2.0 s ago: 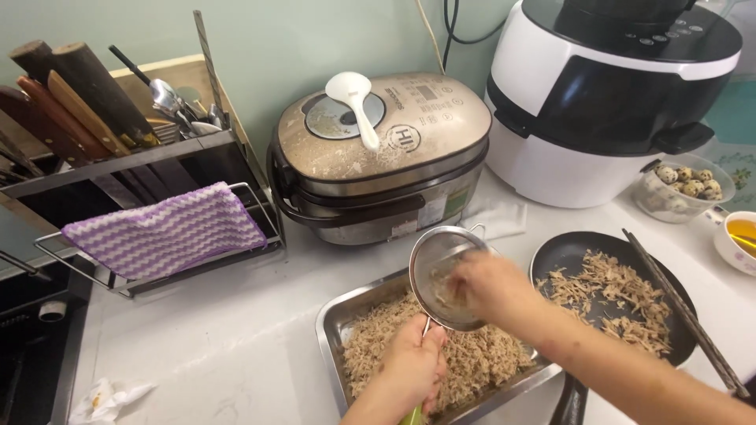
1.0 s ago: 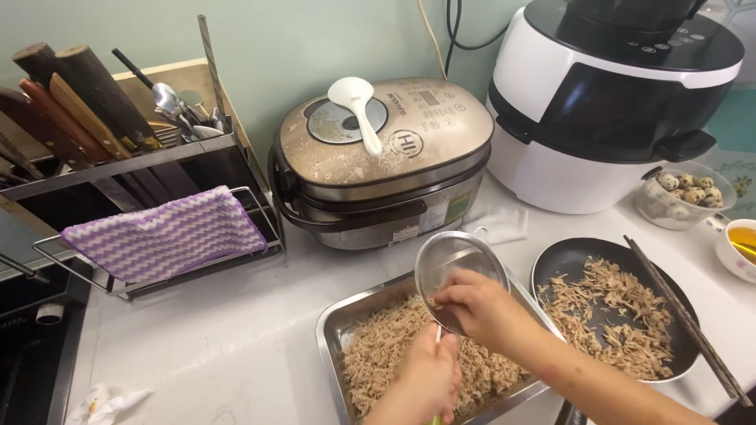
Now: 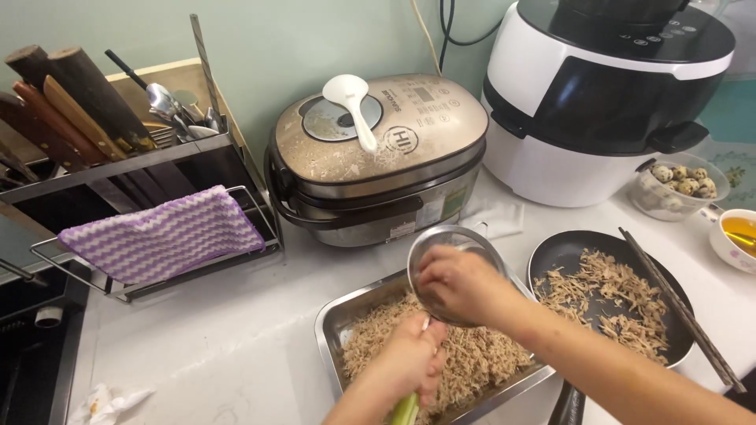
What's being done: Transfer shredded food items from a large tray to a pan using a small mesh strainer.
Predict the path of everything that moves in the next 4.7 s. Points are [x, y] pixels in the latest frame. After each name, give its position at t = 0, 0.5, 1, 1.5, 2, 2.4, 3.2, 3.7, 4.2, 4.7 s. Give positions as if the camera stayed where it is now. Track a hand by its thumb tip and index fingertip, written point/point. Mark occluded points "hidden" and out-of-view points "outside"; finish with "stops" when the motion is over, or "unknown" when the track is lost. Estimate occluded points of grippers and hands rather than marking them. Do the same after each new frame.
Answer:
small mesh strainer with green handle: [451, 282] [439, 285] [437, 284] [446, 291] [441, 280] [450, 281] [457, 292] [465, 295] [465, 297] [460, 292]
left hand: [440, 326]/[445, 337] [426, 328]/[431, 343] [432, 329]/[436, 340] [442, 337]/[446, 343] [437, 328]/[442, 340] [443, 328]/[448, 341] [455, 342]/[462, 346] [463, 343]/[468, 354] [460, 344]/[468, 353] [455, 339]/[458, 349]
right hand: [429, 288]/[421, 283] [447, 308]/[430, 288] [447, 308]/[445, 301] [455, 310]/[448, 310] [456, 302]/[448, 303] [450, 309]/[434, 286] [453, 286]/[445, 282] [450, 281]/[446, 281] [457, 282]/[458, 286] [450, 280]/[450, 284]

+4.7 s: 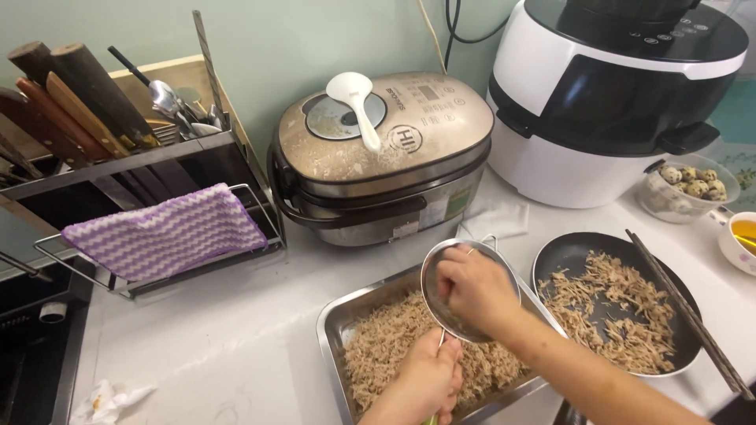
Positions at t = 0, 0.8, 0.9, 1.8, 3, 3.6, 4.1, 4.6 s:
small mesh strainer with green handle: [463, 296] [450, 281] [464, 287] [469, 299] [456, 289] [455, 291] [451, 284] [452, 291]
small clump of shredded meat: hidden [437, 290] [434, 284] hidden [457, 292] [443, 291] stops
left hand: [458, 344]/[461, 354] [444, 322]/[448, 339] [457, 331]/[462, 348] [463, 346]/[466, 359] [446, 334]/[450, 349] [451, 339]/[457, 352] [444, 333]/[448, 347] [447, 336]/[456, 350]
right hand: [453, 285]/[452, 289] [452, 297]/[450, 294] [453, 279]/[450, 276] [457, 306]/[452, 297] [471, 281]/[457, 263] [458, 313]/[453, 312] [454, 294]/[442, 275] [465, 286]/[458, 285]

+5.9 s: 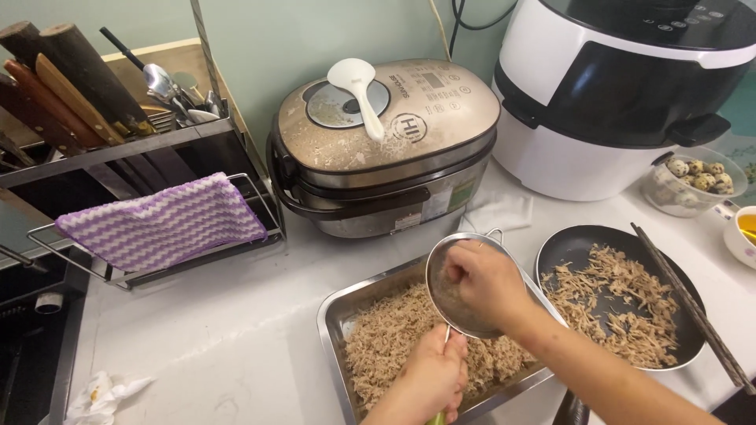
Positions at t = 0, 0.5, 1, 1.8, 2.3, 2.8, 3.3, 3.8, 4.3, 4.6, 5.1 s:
small mesh strainer with green handle: [467, 290] [469, 292] [466, 295] [461, 285] [465, 289] [466, 290] [459, 286] [463, 288] [464, 293] [449, 285] [452, 294]
small clump of shredded meat: [450, 286] [461, 296] [461, 301] hidden hidden hidden [434, 286] [436, 289] [437, 292] [438, 293] [437, 298]
left hand: [462, 339]/[465, 352] [467, 339]/[471, 355] [459, 342]/[463, 357] [455, 339]/[462, 347] [460, 340]/[462, 352] [461, 341]/[469, 349] [456, 336]/[459, 349] [459, 339]/[461, 352] [459, 339]/[460, 355] [444, 339]/[452, 342] [444, 343]/[447, 356]
right hand: [462, 275]/[457, 276] [463, 271]/[462, 277] [464, 277]/[465, 277] [442, 295]/[438, 286] [450, 289]/[450, 289] [460, 290]/[462, 291] [454, 288]/[451, 288] [447, 284]/[447, 286] [458, 287]/[454, 287] [456, 310]/[453, 312] [461, 314]/[454, 313]

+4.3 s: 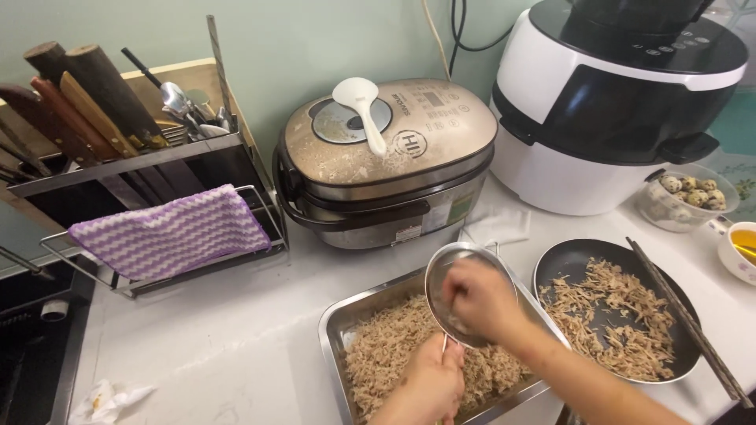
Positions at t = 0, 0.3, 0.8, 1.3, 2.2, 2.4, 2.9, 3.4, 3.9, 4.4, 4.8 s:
small mesh strainer with green handle: [464, 300] [450, 292] [452, 301] [453, 299] [468, 299] [455, 294] [458, 291] [455, 295] [453, 300] [447, 287] [453, 302]
small clump of shredded meat: [438, 299] [439, 300] [438, 306] [448, 300] [455, 295] [458, 300] [464, 298] [451, 290] [451, 302] [439, 296] [450, 303]
left hand: [459, 346]/[460, 361] [445, 345]/[452, 348] [444, 349]/[447, 362] [447, 347]/[451, 362] [462, 346]/[465, 361] [448, 338]/[453, 350] [453, 342]/[458, 354] [446, 343]/[455, 352] [443, 345]/[448, 360] [437, 335]/[444, 347] [444, 347]/[450, 355]
right hand: [458, 294]/[455, 294] [456, 317]/[454, 319] [461, 321]/[454, 320] [460, 289]/[446, 269] [458, 288]/[454, 285] [472, 304]/[467, 303] [467, 289]/[452, 263] [466, 302]/[465, 300] [468, 302]/[466, 305] [464, 309]/[463, 312] [470, 313]/[467, 316]

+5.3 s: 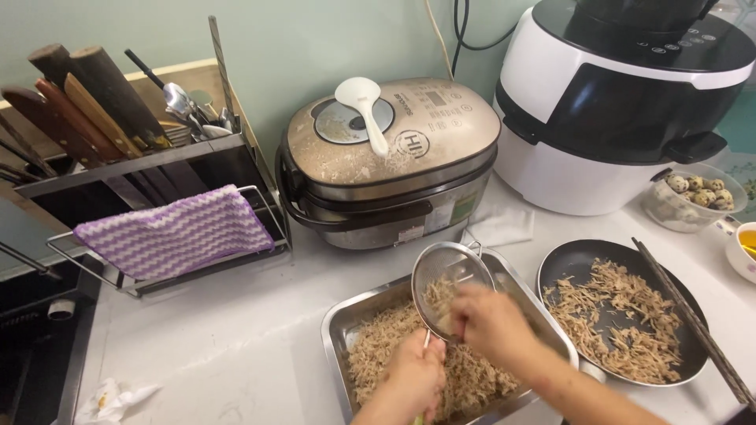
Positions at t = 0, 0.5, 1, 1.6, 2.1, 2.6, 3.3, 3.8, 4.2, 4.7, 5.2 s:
small mesh strainer with green handle: [448, 296] [456, 302] [451, 295] [454, 300] [447, 290] [451, 296] [461, 301] [465, 303] [461, 303] [455, 297] [461, 301]
small clump of shredded meat: [443, 299] [458, 305] [451, 296] [447, 312] [438, 301] [438, 306] [455, 300] [456, 298] [445, 301] [451, 311] [462, 306]
left hand: [439, 344]/[446, 355] [451, 353]/[453, 368] [444, 344]/[454, 349] [447, 352]/[451, 356] [445, 341]/[457, 345] [447, 346]/[454, 353] [455, 349]/[466, 354] [456, 353]/[461, 367] [455, 351]/[461, 359] [443, 343]/[442, 354] [450, 352]/[449, 366]
right hand: [463, 319]/[465, 324] [463, 301]/[453, 276] [462, 303]/[458, 294] [458, 321]/[448, 322] [458, 312]/[455, 312] [459, 321]/[454, 320] [467, 283]/[462, 283] [471, 289]/[468, 288] [460, 300]/[456, 300] [453, 322]/[442, 301] [477, 291]/[454, 274]

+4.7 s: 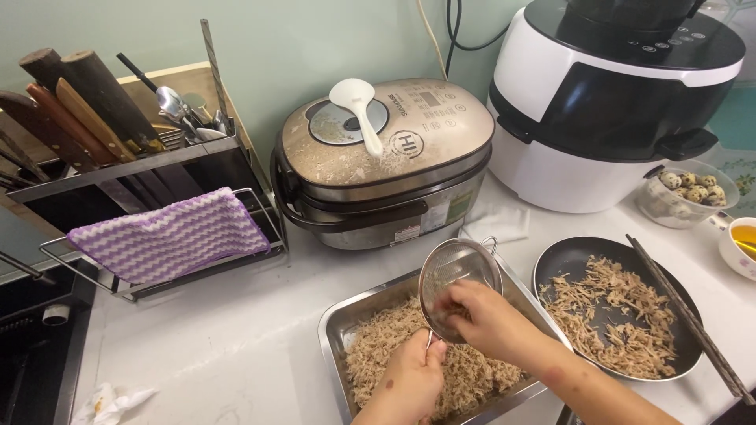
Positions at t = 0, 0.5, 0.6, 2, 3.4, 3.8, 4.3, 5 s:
small mesh strainer with green handle: [454, 295] [459, 300] [459, 299] [467, 297] [457, 290] [459, 289] [461, 282] [451, 275]
small clump of shredded meat: [449, 309] [460, 304] [460, 303] [461, 297] [442, 294] [458, 295] [476, 317] hidden
left hand: [442, 342]/[441, 353] [448, 351]/[447, 364] [449, 349]/[449, 363] [462, 346]/[463, 354] [450, 343]/[454, 353] [448, 339]/[445, 352] [423, 331]/[412, 331] [417, 327]/[403, 327]
right hand: [451, 321]/[441, 300] [475, 289]/[452, 273] [471, 303]/[452, 280] [466, 282]/[463, 281] [454, 310]/[447, 310] [460, 305]/[443, 278] [499, 292]/[486, 284] [473, 295]/[470, 283]

